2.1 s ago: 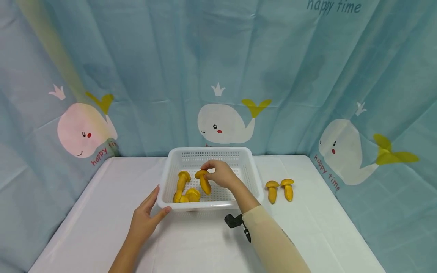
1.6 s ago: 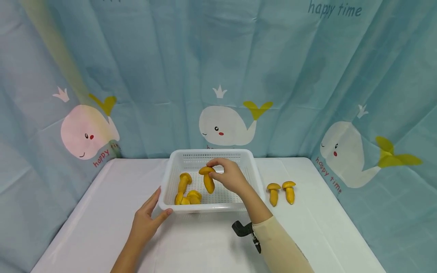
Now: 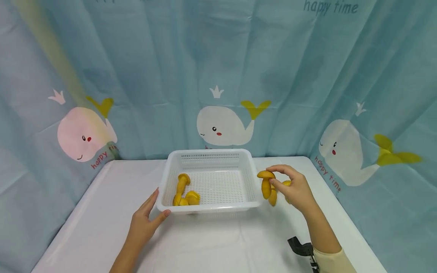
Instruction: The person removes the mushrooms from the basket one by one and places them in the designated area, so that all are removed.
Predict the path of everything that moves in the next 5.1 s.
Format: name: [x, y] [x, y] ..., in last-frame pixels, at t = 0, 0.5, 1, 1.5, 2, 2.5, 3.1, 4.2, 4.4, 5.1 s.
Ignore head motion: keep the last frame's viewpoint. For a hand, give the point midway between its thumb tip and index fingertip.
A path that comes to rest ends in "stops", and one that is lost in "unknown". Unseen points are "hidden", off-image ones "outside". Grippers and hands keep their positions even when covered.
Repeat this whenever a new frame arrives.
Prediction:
yellow toy mushroom: [266, 184] [290, 177] [305, 176] [304, 186] [303, 190] stops
right hand: [266, 176] [289, 170] [305, 167] [305, 176] [303, 182] [304, 181] [305, 169] [276, 168] [265, 169] [234, 173]

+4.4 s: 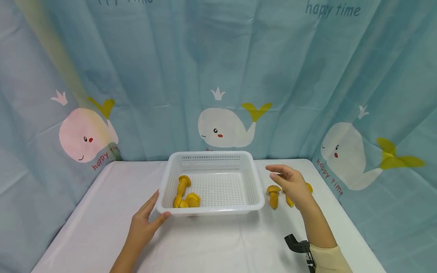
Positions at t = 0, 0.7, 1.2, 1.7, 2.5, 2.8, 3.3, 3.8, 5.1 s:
right hand: [266, 172] [235, 176] [211, 178] [193, 178] [186, 187] [187, 190] [188, 197] [187, 195] [187, 190]

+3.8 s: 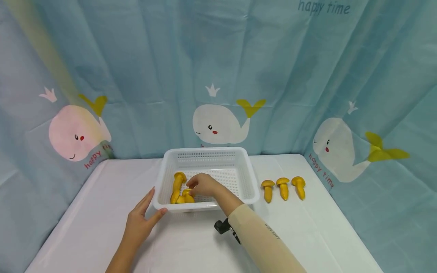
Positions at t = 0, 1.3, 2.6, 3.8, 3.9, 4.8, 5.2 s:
yellow toy mushroom: [188, 197] [190, 193] [216, 187] [260, 197] [264, 199] [272, 209] [271, 211]
right hand: [183, 192] [183, 186] [211, 178] [259, 188] [263, 190] [269, 200] [267, 203]

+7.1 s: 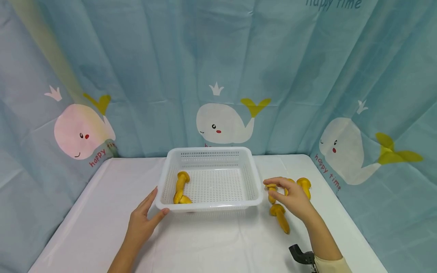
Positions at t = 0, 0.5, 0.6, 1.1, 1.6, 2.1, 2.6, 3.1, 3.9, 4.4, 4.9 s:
yellow toy mushroom: [184, 200] [184, 200] [184, 200] [184, 200] [184, 200] [184, 200] [184, 200] [184, 200] [180, 196] [183, 189] [199, 180]
right hand: [262, 188] [224, 175] [217, 173] [188, 174] [174, 181] [169, 186] [170, 191] [173, 196] [171, 193] [175, 181] [194, 172]

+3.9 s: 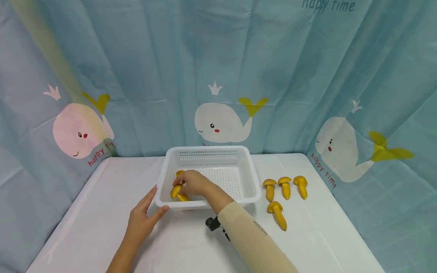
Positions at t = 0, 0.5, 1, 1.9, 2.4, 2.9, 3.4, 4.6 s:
yellow toy mushroom: [180, 194] [183, 187] [198, 178] [249, 188] [268, 193] [280, 197] [289, 201] [293, 209]
right hand: [171, 191] [174, 179] [193, 170] [247, 180] [268, 185] [279, 188] [288, 193] [290, 202]

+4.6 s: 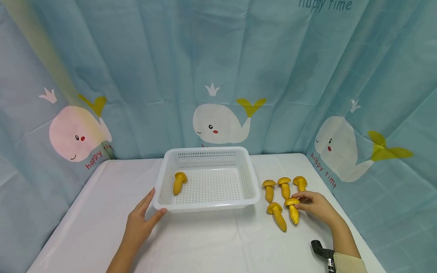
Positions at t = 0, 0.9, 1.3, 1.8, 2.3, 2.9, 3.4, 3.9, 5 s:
right hand: [290, 203] [291, 203] [290, 195] [278, 174] [253, 156] [216, 146] [190, 147] [177, 161] [176, 177]

